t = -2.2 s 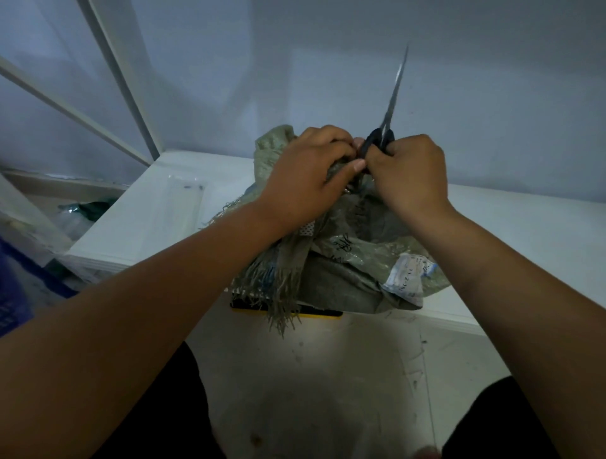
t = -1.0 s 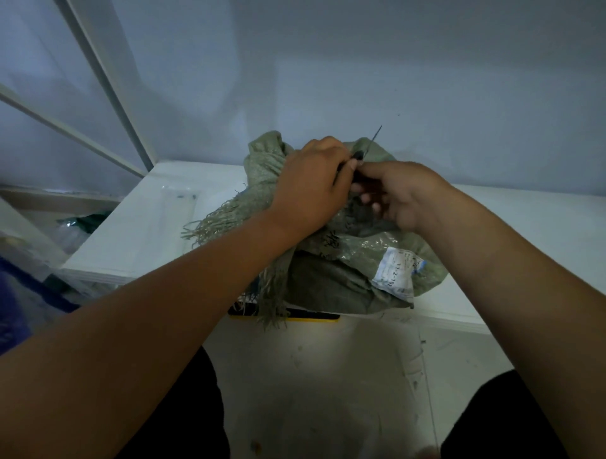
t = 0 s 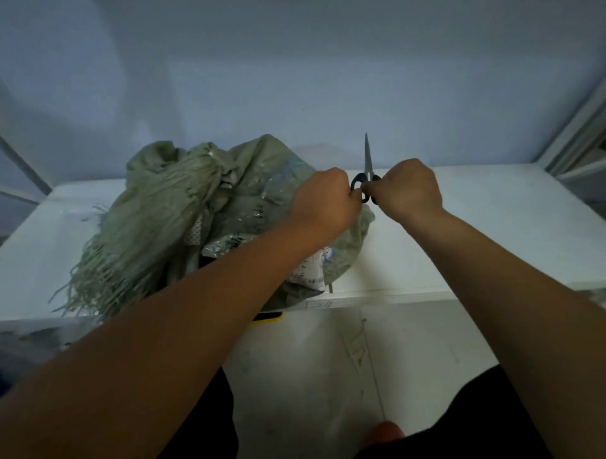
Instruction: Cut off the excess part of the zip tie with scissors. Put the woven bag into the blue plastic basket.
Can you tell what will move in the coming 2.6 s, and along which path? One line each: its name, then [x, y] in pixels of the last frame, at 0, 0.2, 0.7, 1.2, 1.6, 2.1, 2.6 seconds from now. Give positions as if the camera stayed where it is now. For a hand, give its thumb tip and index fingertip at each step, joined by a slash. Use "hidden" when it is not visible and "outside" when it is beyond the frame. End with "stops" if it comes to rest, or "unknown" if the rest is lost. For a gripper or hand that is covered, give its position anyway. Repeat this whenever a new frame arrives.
black-handled scissors: [367, 173] [391, 195] [407, 251] [407, 253] [407, 253] hidden hidden
green woven bag: [225, 220] [225, 220] [225, 220] [225, 220] [225, 220] [225, 220] [234, 246]
left hand: [355, 186]/[341, 204] [367, 203]/[369, 209] [387, 241]/[391, 239] [388, 237]/[398, 241] [356, 195]/[363, 198] [202, 166]/[199, 174] [162, 217]/[110, 130]
right hand: [365, 186]/[382, 197] [390, 207]/[405, 210] [410, 264]/[420, 262] [416, 237]/[418, 236] [386, 198]/[374, 200] [224, 154]/[197, 153] [147, 204]/[118, 184]

